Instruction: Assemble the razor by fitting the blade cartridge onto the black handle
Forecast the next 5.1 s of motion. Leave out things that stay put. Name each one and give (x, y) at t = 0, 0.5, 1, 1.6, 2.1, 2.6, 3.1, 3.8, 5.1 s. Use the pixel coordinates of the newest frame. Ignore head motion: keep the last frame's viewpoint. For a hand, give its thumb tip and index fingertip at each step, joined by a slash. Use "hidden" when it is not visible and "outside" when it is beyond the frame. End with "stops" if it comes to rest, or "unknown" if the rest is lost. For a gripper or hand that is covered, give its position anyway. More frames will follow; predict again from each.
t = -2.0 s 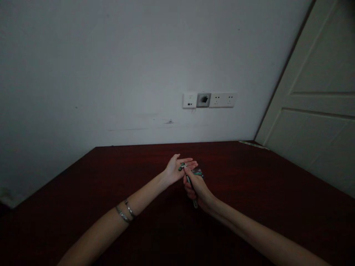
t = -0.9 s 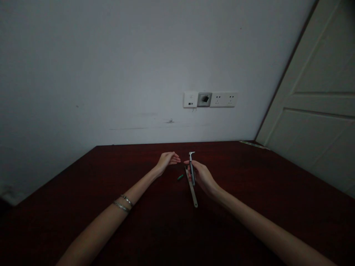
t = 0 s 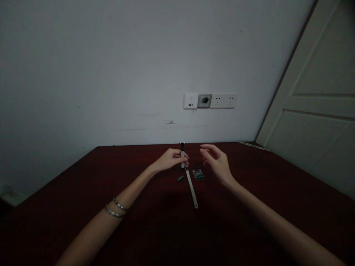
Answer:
white toothbrush: (192, 188) (192, 187) (196, 184) (200, 146) (201, 148) (195, 155) (197, 156) (200, 153) (205, 149)
left hand: (188, 160)/(189, 160) (185, 158)/(186, 158) (182, 161)/(184, 162) (180, 158)/(183, 159) (179, 157)/(182, 157) (178, 158)/(182, 156) (178, 159)/(182, 157) (177, 158)/(180, 157) (188, 163)/(184, 164)
right hand: (200, 152)/(199, 151) (188, 184)/(194, 185) (194, 180)/(197, 184) (208, 155)/(198, 145) (212, 155)/(199, 148) (207, 159)/(195, 153) (206, 159)/(195, 153) (208, 156)/(197, 151) (212, 155)/(202, 147)

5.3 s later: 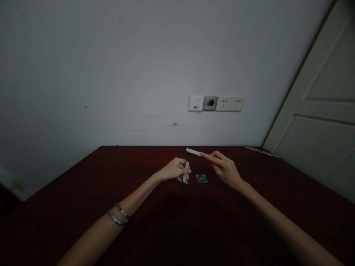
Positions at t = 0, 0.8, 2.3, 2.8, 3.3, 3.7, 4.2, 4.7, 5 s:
black and grey razor handle: (186, 168) (183, 159) (187, 160) stops
white toothbrush: (204, 156) (201, 162) (201, 168) (201, 166) (195, 179) (199, 174) (200, 169) (195, 179) (195, 177)
left hand: (193, 171)/(189, 171) (188, 164)/(189, 161) (191, 165)/(190, 165) stops
right hand: (213, 162)/(203, 153) (201, 162)/(199, 165) (198, 167)/(198, 174) (198, 169)/(197, 176) (194, 176)/(194, 184) (196, 173)/(196, 181) (198, 173)/(197, 181) (194, 176)/(194, 186) (194, 175)/(194, 184)

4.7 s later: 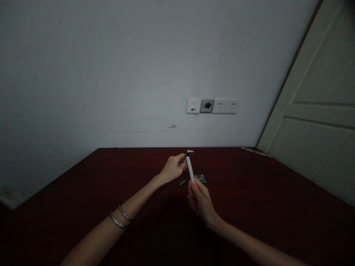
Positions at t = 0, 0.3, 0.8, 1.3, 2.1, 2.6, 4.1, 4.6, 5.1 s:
black and grey razor handle: (185, 158) (186, 158) (186, 159) (182, 161) (183, 159) (179, 158) (183, 161) (179, 160) (182, 165)
white toothbrush: (192, 179) (193, 177) (198, 170) (198, 165) (197, 164) (203, 153) (196, 165) (199, 150) (198, 152)
left hand: (187, 163)/(188, 165) (187, 163)/(188, 164) (188, 164)/(188, 165) (188, 165)/(184, 166) (187, 164)/(185, 166) (184, 161)/(187, 157) (188, 164)/(188, 164) (184, 160)/(183, 163) (187, 166)/(184, 169)
right hand: (191, 176)/(192, 185) (191, 174)/(192, 184) (194, 173)/(194, 181) (196, 166)/(196, 173) (193, 168)/(193, 175) (201, 154)/(199, 159) (194, 166)/(192, 174) (199, 151)/(197, 154) (198, 151)/(200, 159)

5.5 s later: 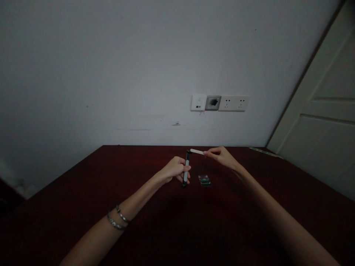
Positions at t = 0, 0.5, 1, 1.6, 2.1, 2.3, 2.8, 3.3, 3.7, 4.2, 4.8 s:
black and grey razor handle: (186, 168) (185, 166) (187, 166) (183, 158) (183, 158) (183, 158) (184, 158) (183, 157) (184, 156) (187, 159) (189, 160)
white toothbrush: (205, 154) (207, 155) (204, 152) (203, 160) (204, 160) (208, 158) (200, 163) (205, 159) (210, 159) (203, 174) (204, 174)
left hand: (191, 168)/(189, 171) (189, 167)/(188, 169) (192, 168)/(190, 169) (182, 159)/(188, 158) (179, 157)/(186, 155) (178, 156)/(185, 154) (179, 157)/(186, 155) (180, 157)/(185, 156) (187, 159)/(187, 159) (192, 163)/(190, 162) (193, 163)/(192, 162)
right hand: (204, 152)/(206, 159) (205, 154)/(207, 161) (204, 152)/(204, 158) (204, 159)/(205, 164) (205, 160)/(206, 165) (207, 158)/(207, 163) (203, 161)/(204, 165) (205, 159)/(206, 164) (207, 152)/(205, 158) (199, 165)/(196, 168) (201, 166)/(198, 169)

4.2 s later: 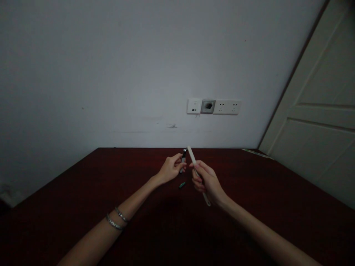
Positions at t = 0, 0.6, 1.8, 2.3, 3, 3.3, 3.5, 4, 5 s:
white toothbrush: (198, 174) (198, 173) (194, 179) (195, 182) (198, 176) (200, 172) (201, 172) (198, 178) (198, 172)
right hand: (194, 165)/(191, 168) (196, 165)/(194, 169) (192, 172)/(190, 176) (193, 173)/(191, 178) (198, 170)/(196, 173) (199, 165)/(197, 169) stops

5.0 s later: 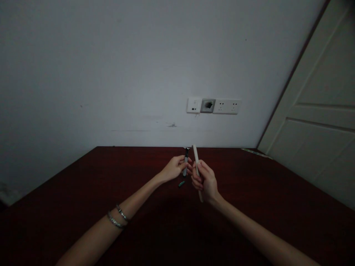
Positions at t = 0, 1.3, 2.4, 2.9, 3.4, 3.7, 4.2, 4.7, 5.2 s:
black and grey razor handle: (186, 161) (179, 155) (183, 158) (183, 162) (183, 162) (181, 161) (185, 161) (184, 161) (181, 159)
white toothbrush: (197, 171) (203, 171) (191, 200) stops
green blade cartridge: hidden (201, 181) (201, 181) (200, 181) (199, 181) (199, 180) (190, 171) (189, 167) (189, 165)
left hand: (193, 164)/(191, 164) (182, 156)/(183, 156) (186, 160)/(187, 159) (187, 164)/(187, 163) (188, 164)/(187, 162) (185, 162)/(185, 160) (190, 166)/(189, 161) (189, 164)/(188, 160) (187, 161)/(186, 158)
right hand: (197, 165)/(195, 170) (201, 170)/(197, 173) (192, 199)/(183, 191) (200, 179)/(198, 179) (200, 179)/(200, 181) (200, 179)/(200, 181) (193, 169)/(192, 171) (193, 167)/(191, 166) (196, 170)/(189, 165)

